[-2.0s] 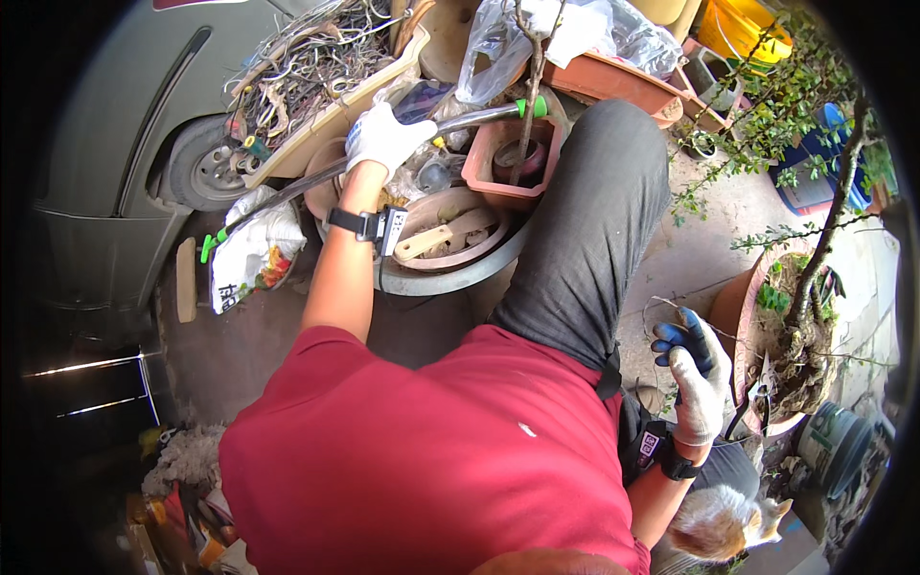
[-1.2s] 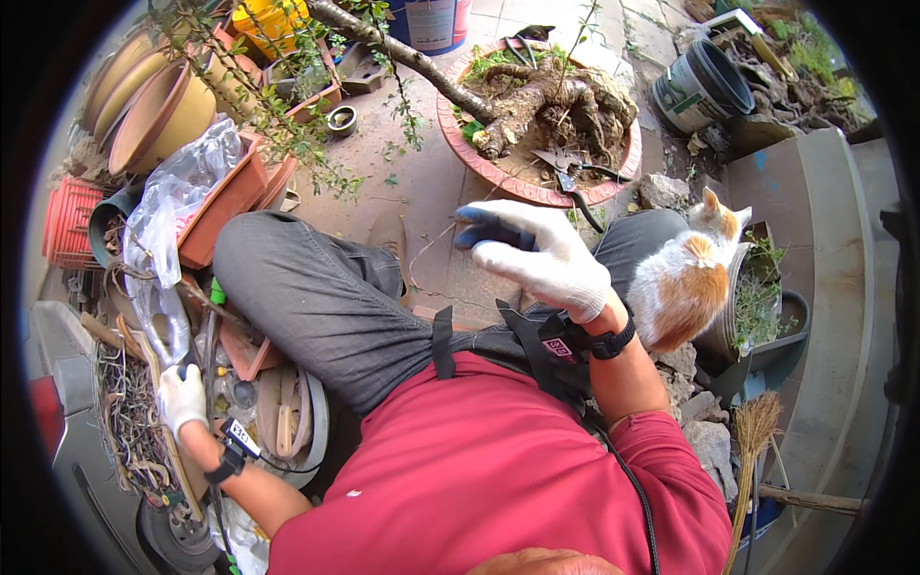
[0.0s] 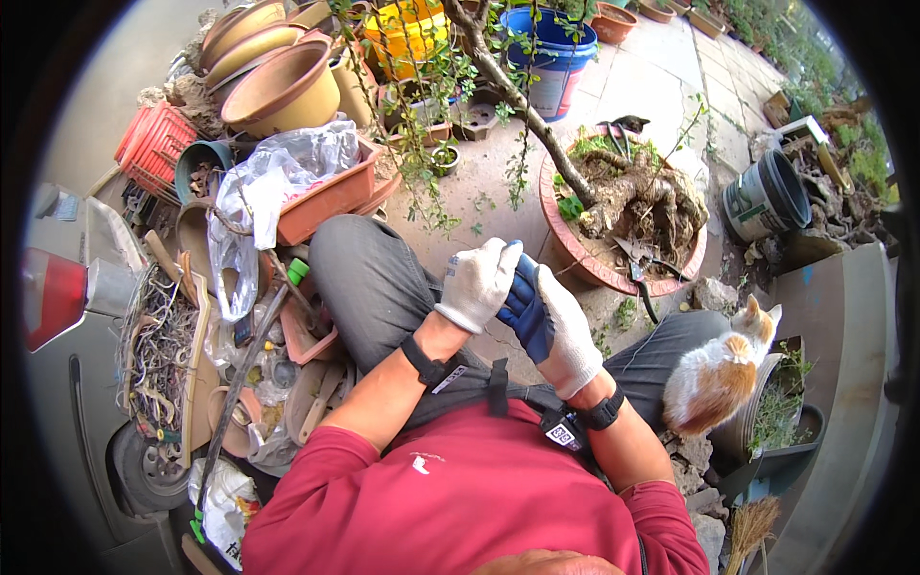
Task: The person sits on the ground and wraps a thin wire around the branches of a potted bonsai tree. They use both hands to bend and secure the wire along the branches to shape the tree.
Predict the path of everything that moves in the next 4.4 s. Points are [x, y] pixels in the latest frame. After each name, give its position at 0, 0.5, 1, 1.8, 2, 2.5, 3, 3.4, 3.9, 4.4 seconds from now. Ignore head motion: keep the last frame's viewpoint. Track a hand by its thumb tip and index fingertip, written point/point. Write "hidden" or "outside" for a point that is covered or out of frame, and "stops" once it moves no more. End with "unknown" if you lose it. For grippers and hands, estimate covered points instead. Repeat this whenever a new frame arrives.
white and blue work glove: [549, 325] [555, 318] [566, 319] [519, 288] [504, 271] [500, 276] [501, 281] [503, 280] [505, 273] [449, 212]
left hand: [517, 249]/[510, 252] [519, 240]/[503, 250] [544, 252]/[536, 252] [486, 220]/[487, 233] [467, 210]/[474, 226] [481, 230]/[489, 245] [487, 236]/[490, 248] [490, 236]/[496, 243] [489, 232]/[496, 240] [394, 169]/[418, 173]
right hand: [543, 268]/[506, 252] [564, 271]/[516, 250] [535, 297]/[525, 281] [525, 324]/[513, 300] [575, 281]/[567, 262] unknown

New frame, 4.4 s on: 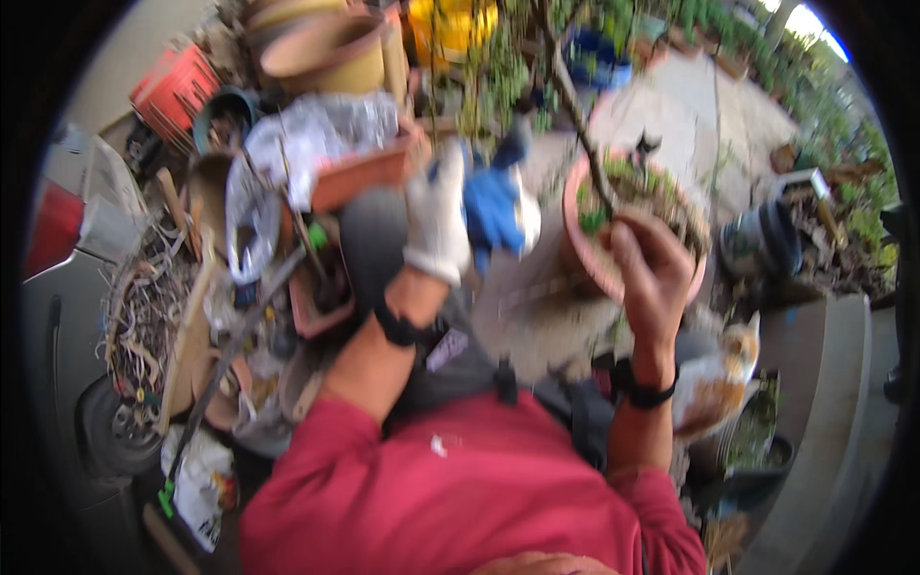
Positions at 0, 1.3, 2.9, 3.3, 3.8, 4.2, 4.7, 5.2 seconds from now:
white and blue work glove: [500, 206] [525, 242] [555, 255] [557, 259] [562, 245] [568, 260] [542, 266] [595, 285]
left hand: [456, 154]/[474, 162] [487, 186]/[499, 199] [547, 291]/[542, 284] [558, 312]/[555, 307] [560, 353]/[554, 345] [574, 374]/[570, 363] [570, 386]/[558, 373] [373, 296]/[371, 284]
right hand: [619, 233]/[616, 216] [563, 255]/[567, 249] [566, 296]/[548, 243] [563, 243]/[538, 243] [544, 210]/[511, 197] [611, 199]/[529, 180] [566, 206]/[506, 188] [583, 235]/[564, 213]

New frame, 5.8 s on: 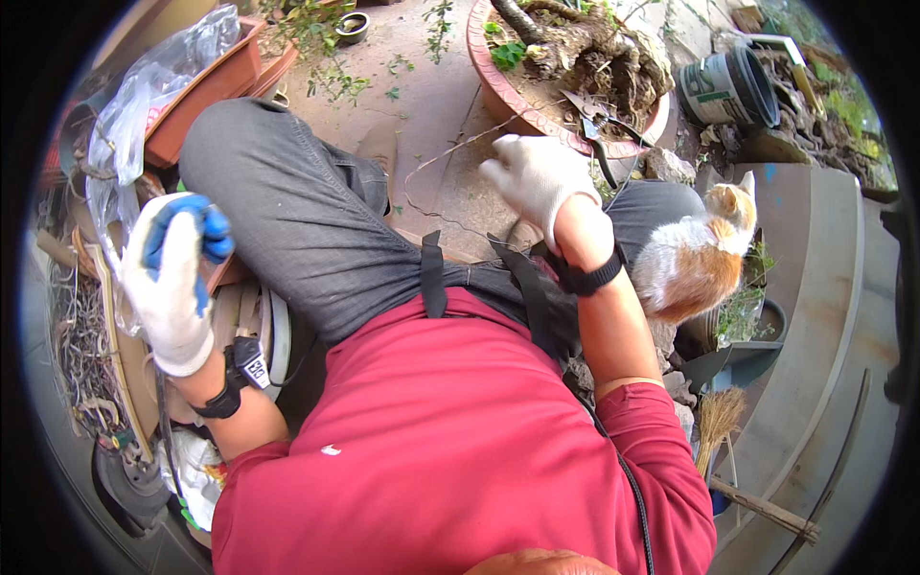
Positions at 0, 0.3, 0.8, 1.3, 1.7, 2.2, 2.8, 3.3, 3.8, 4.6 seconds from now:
thin brown wire: [408, 194] [408, 194] [435, 193] [400, 198] [400, 205] [388, 208] [375, 246] [483, 151] [466, 83] [452, 62]
white and blue work glove: [542, 178] [614, 132] [606, 141] [543, 181] [516, 229] [502, 228] [572, 257] [637, 206] [682, 181] [672, 153]
left hand: [183, 213]/[202, 204] [388, 181]/[384, 171] [467, 167]/[449, 148] [437, 141]/[435, 136] [425, 142]/[424, 137] [401, 140]/[398, 136] [373, 161]/[382, 144] [443, 177]/[449, 146] [356, 111]/[371, 101] [392, 112]/[407, 94]
right hand: [492, 164]/[506, 163] [584, 118]/[593, 120] [580, 130]/[591, 128] [484, 171]/[496, 168] [468, 250]/[461, 231] [454, 241]/[448, 235] [488, 265]/[463, 223] [554, 188]/[543, 125] [605, 152]/[618, 89] [582, 79]/[588, 57]

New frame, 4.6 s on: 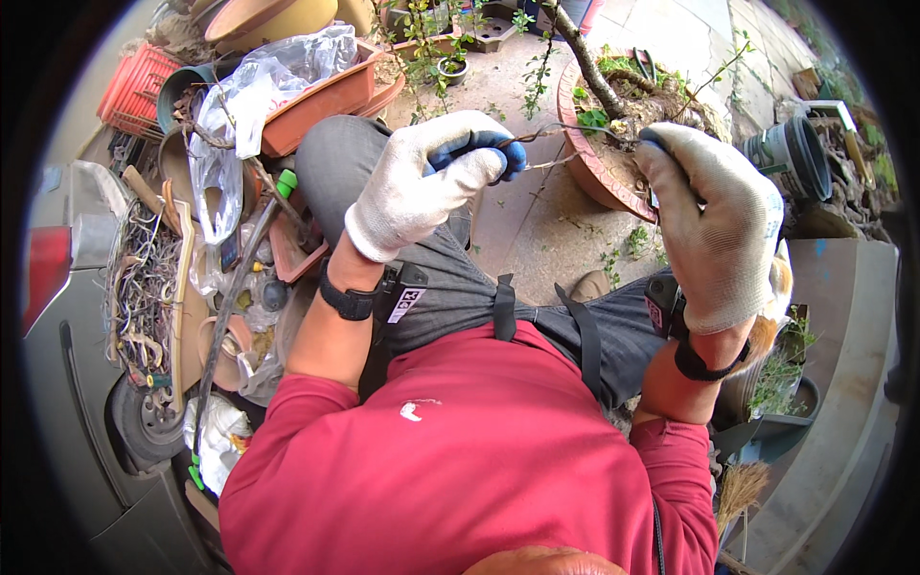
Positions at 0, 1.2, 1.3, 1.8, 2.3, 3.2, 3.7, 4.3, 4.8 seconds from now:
thin brown wire: [553, 129] [555, 130] [564, 141] [572, 151] [557, 86] [590, 123] [563, 148] [564, 110] [571, 142]
white and blue work glove: [712, 218] [690, 221] [711, 216] [726, 200] [743, 207] [749, 202] [741, 189] [756, 196] [762, 198]
left hand: [506, 161]/[516, 148] [500, 141]/[519, 151] [490, 142]/[512, 145] [521, 173]/[529, 189] [493, 133]/[516, 125] [522, 155]/[524, 170] [521, 180]/[529, 187] [506, 148]/[536, 126] [539, 187]/[537, 195]
right hand: [649, 156]/[655, 138] [621, 172]/[622, 164] [644, 156]/[644, 144] [665, 134]/[660, 127] [700, 133]/[695, 122] [692, 139]/[687, 133] [701, 124]/[697, 120] [744, 128]/[731, 126] [743, 129]/[734, 123]

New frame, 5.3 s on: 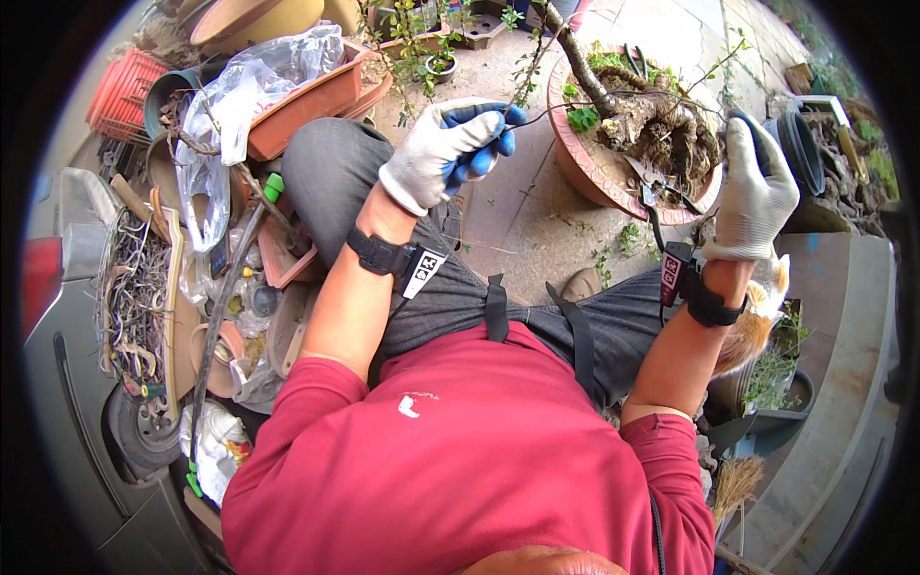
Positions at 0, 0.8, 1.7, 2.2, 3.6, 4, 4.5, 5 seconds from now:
thin brown wire: [561, 105] [548, 106] [540, 152] [534, 115] [539, 135] [546, 148] [546, 122] [552, 174]
white and blue work glove: [753, 187] [692, 157] [717, 210] [714, 192] [731, 178] [742, 181] [749, 192] [733, 191]
left hand: [494, 119]/[515, 120] [489, 128]/[501, 128] [486, 150]/[488, 158] [440, 103]/[462, 114] [491, 174]/[498, 179] [498, 186]/[499, 208] [465, 138]/[487, 139] [468, 241]/[495, 235]
right hand: [739, 119]/[745, 109] [629, 105]/[642, 96] [646, 206]/[640, 179] [660, 152]/[660, 144] [681, 126]/[683, 116] [690, 126]/[690, 115] [700, 136]/[699, 129] [686, 141]/[688, 141]

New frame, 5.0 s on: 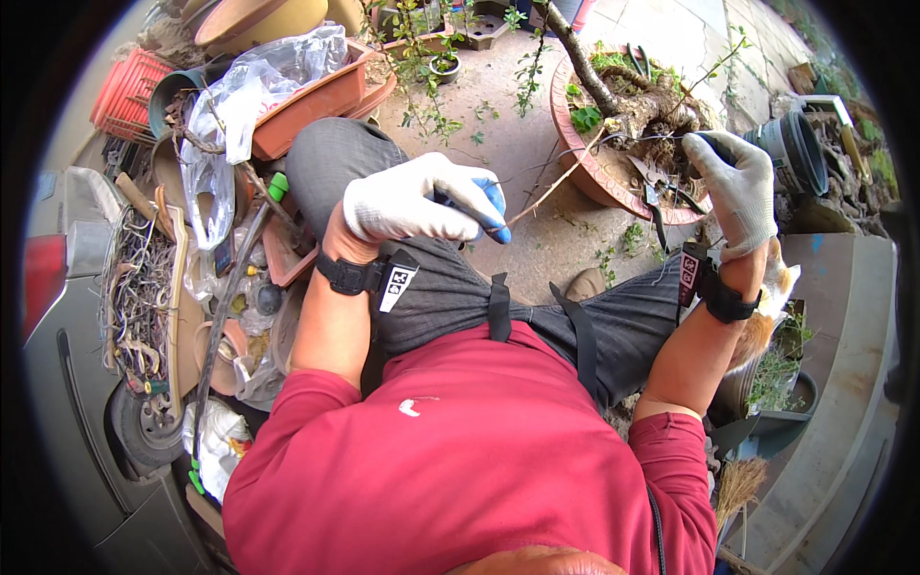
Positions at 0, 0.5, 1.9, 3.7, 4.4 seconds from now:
thin brown wire: [553, 172] [548, 166] [556, 127] [570, 128] [601, 145]
white and blue work glove: [735, 190] [740, 183] [768, 199] [643, 191] [681, 179]
left hand: [469, 239]/[497, 234] [485, 222]/[507, 209] [478, 139]/[492, 143] [541, 172]/[550, 183] [550, 162]/[556, 156]
right hand: [687, 140]/[690, 139] [697, 130]/[697, 128] [736, 143]/[741, 130] [649, 122]/[613, 125] [694, 112]/[660, 105]

